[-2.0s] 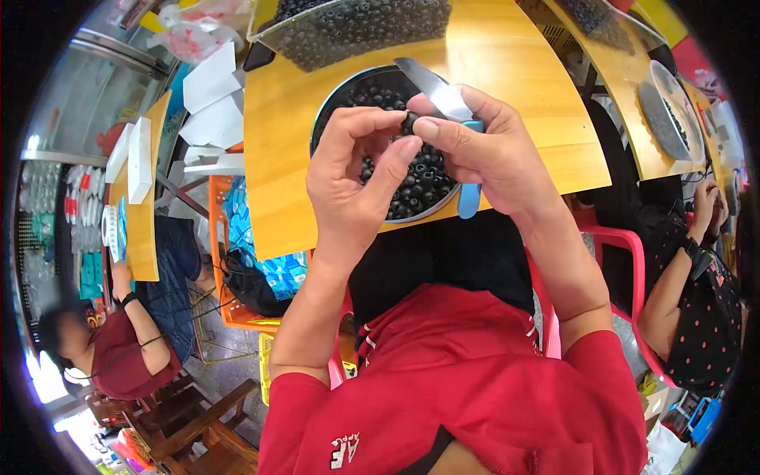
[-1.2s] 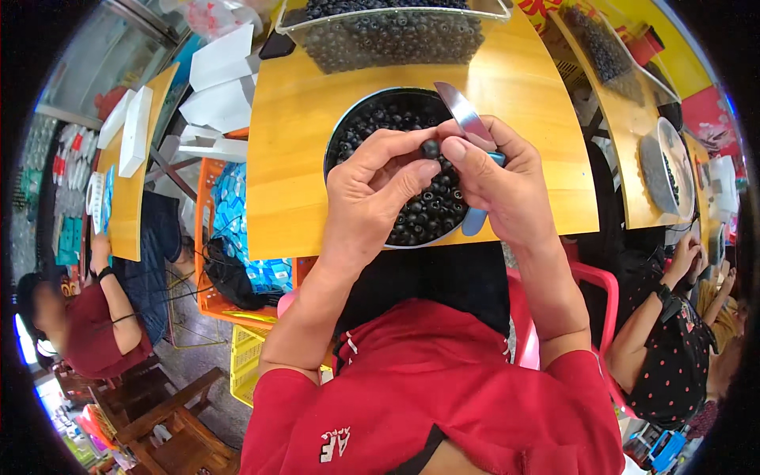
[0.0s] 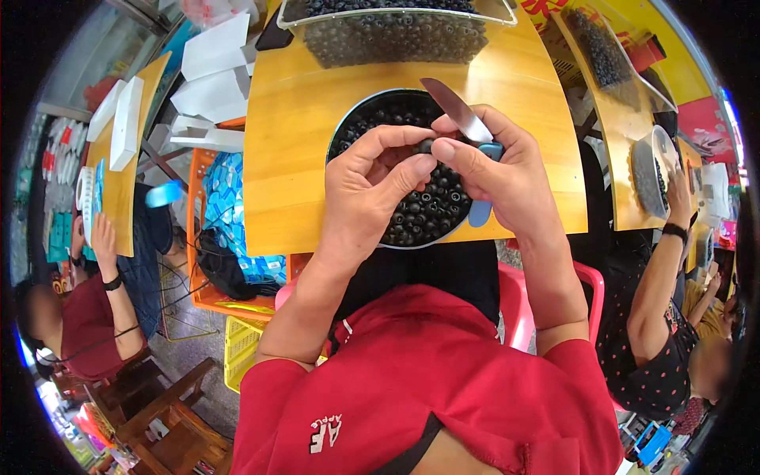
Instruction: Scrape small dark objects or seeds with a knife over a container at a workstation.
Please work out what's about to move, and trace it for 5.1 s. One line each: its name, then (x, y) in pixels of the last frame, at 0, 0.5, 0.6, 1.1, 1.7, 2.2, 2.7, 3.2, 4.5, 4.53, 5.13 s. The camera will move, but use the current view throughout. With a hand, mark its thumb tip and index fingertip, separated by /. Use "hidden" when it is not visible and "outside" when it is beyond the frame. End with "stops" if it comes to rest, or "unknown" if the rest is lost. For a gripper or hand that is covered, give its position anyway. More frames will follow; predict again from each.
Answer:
small knife with blue handle: (483, 140) (472, 139) (475, 135) (446, 150) (453, 137) (457, 130) (456, 130) (497, 126) (466, 139) stops
small black bead: (426, 146) (417, 155) (415, 151) (412, 139) (415, 127) (421, 113) (416, 118) (418, 133) (419, 143) (419, 140) (416, 130)
left hand: (428, 163)/(425, 137) (405, 161)/(421, 142) (402, 157)/(421, 138) (405, 147)/(409, 127) (404, 139)/(417, 116) (410, 118)/(434, 103) (403, 124)/(430, 114) (417, 144)/(416, 112) (404, 152)/(414, 127) (403, 149)/(413, 125) (409, 139)/(410, 116)
right hand: (444, 141)/(444, 123) (436, 147)/(426, 135) (441, 136)/(426, 125) (445, 141)/(417, 111) (452, 126)/(417, 109) (459, 124)/(424, 106) (456, 125)/(424, 103) (492, 121)/(469, 107) (462, 137)/(423, 113) (463, 134)/(423, 112) (460, 128)/(428, 107)

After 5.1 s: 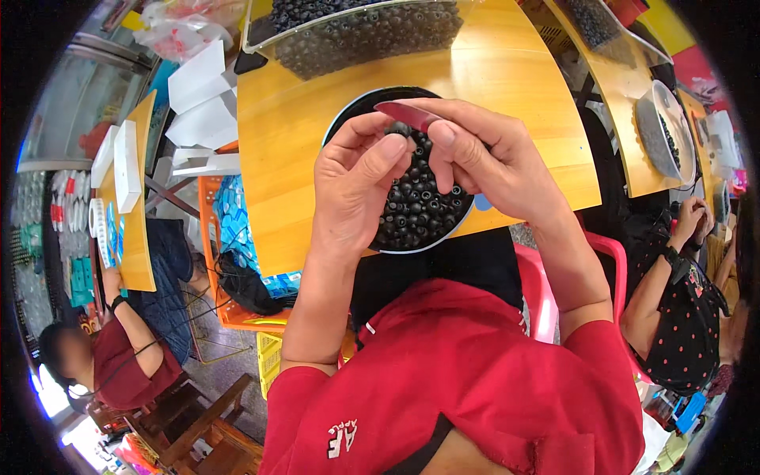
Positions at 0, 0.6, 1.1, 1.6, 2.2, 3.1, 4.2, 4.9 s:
small knife with blue handle: (446, 132) (441, 128) (436, 123) (429, 133) (436, 133) (435, 129) (497, 119) (466, 131)
small black bead: (398, 132) (390, 121) (381, 119) (389, 133) (393, 125) (393, 122) hidden hidden
left hand: (392, 143)/(390, 119) (390, 135)/(383, 111) (379, 136)/(376, 110) (399, 139)/(391, 122) (398, 141)/(385, 117) (384, 148)/(405, 116) (404, 168)/(394, 157) (420, 151)/(423, 128)
right hand: (440, 125)/(404, 107) (435, 125)/(404, 113) (425, 118)/(398, 112) (423, 131)/(396, 108) (432, 125)/(400, 105) (436, 129)/(402, 113) (499, 111)/(466, 104) (445, 130)/(427, 115)

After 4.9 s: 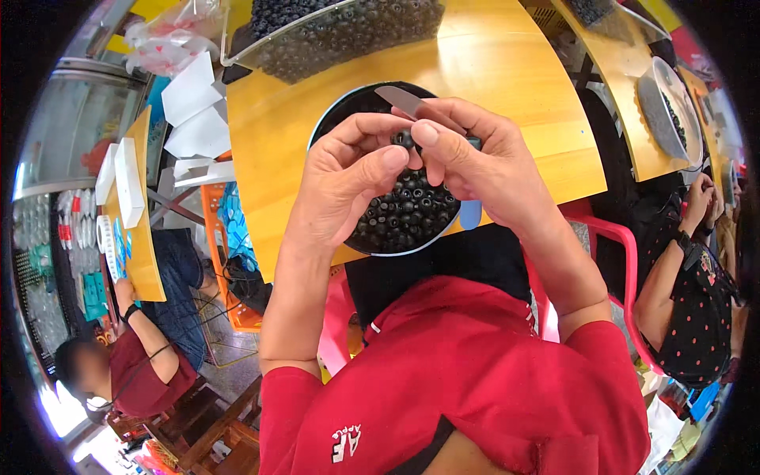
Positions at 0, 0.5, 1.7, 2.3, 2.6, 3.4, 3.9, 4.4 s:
small knife with blue handle: (448, 125) (449, 121) (437, 125) (440, 128) (435, 133) (438, 135) (434, 131) (428, 131)
small black bead: (404, 139) (405, 132) (388, 131) (390, 134) (386, 140) (384, 131) (379, 124) (373, 125)
left hand: (399, 151)/(403, 126) (391, 132)/(405, 114) (374, 145)/(390, 119) (376, 141)/(390, 121) (371, 156)/(378, 122) (385, 143)/(384, 112) (373, 140)/(378, 107) (364, 144)/(376, 107)
right hand: (422, 126)/(407, 111) (420, 122)/(404, 105) (424, 124)/(391, 103) (423, 128)/(391, 106) (419, 134)/(387, 112) (427, 132)/(392, 110) (424, 131)/(389, 102) (417, 133)/(384, 101)

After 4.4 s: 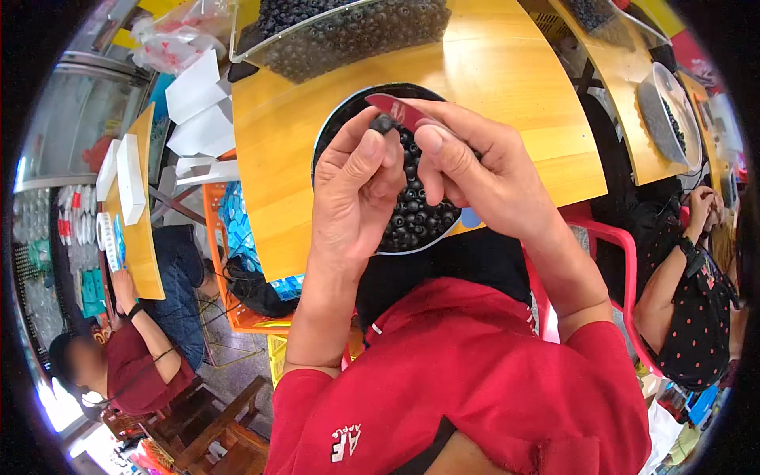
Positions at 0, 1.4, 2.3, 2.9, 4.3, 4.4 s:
right hand: (427, 132)/(394, 100) (425, 137)/(397, 107) (421, 143)/(393, 112) (418, 136)/(390, 106) (423, 134)/(402, 146) (423, 131)/(403, 143)

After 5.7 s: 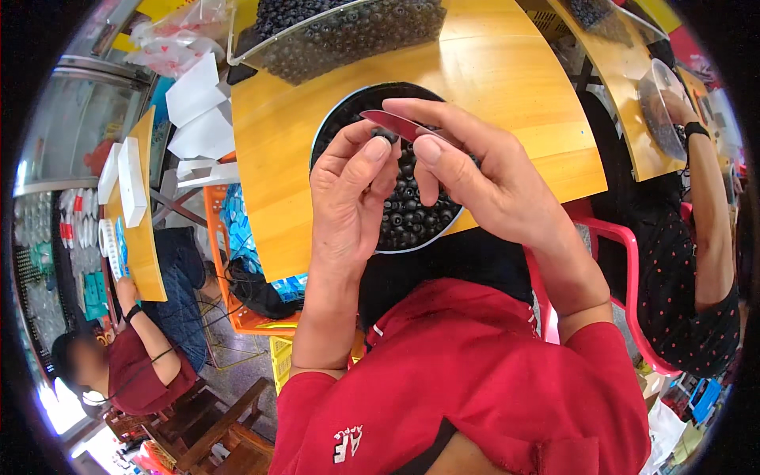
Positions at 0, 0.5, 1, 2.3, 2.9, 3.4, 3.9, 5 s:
small knife with blue handle: (433, 140) (434, 136) (440, 133) (429, 125) (454, 119) (449, 119) (450, 123) (417, 137)
left hand: (376, 142)/(381, 122) (373, 144)/(380, 121) (375, 141)/(384, 126) (366, 144)/(382, 126) (362, 134)/(387, 118) (377, 142)/(388, 120) (359, 141)/(363, 122) (354, 138)/(371, 127)
right hand: (427, 139)/(396, 105) (426, 139)/(387, 124) (423, 135)/(388, 113) (414, 125)/(381, 108) (422, 119)/(397, 96) (410, 128)/(394, 98) (407, 130)/(389, 105) (410, 133)/(380, 106)

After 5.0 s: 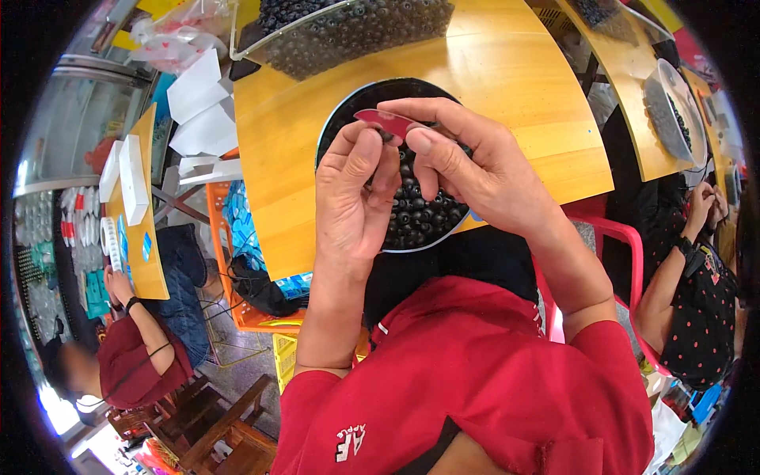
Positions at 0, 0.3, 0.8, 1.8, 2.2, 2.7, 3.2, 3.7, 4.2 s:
small knife with blue handle: (426, 134) (447, 110) (475, 103) (469, 122) (473, 117) (470, 114) (466, 126) (442, 135) (448, 120)
small black bead: hidden hidden hidden (400, 138) (429, 137) (425, 134) (409, 132) (394, 126) (404, 122)
left hand: (361, 135)/(378, 124) (349, 134)/(370, 120) (356, 141)/(361, 146) (406, 150)/(404, 138) (420, 150)/(424, 129) (416, 145)/(419, 124) (397, 140)/(406, 119) (372, 131)/(397, 135) (376, 130)/(402, 150)
right hand: (419, 131)/(388, 102) (435, 111)/(401, 98) (471, 96)/(435, 89) (450, 119)/(427, 111) (442, 111)/(417, 102) (438, 108)/(415, 96) (426, 125)/(406, 97) (440, 133)/(405, 95) (443, 121)/(400, 95)

